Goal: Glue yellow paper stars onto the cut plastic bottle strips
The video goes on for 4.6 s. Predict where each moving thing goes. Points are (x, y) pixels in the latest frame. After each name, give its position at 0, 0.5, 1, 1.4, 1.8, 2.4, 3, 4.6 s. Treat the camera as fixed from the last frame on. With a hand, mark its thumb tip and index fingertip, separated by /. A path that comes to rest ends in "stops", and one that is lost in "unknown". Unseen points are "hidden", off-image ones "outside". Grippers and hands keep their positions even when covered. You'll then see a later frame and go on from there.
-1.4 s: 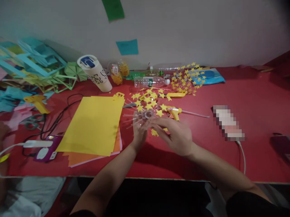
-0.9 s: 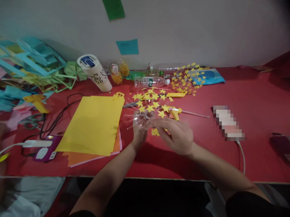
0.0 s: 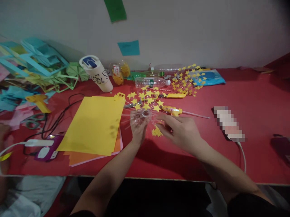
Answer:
right hand: (160, 123)/(158, 123) (160, 120)/(156, 124) (158, 119)/(156, 122) (159, 127)/(158, 127) (159, 126)/(156, 130) (156, 125)/(151, 125) (159, 124)/(154, 126) (172, 122)/(166, 122)

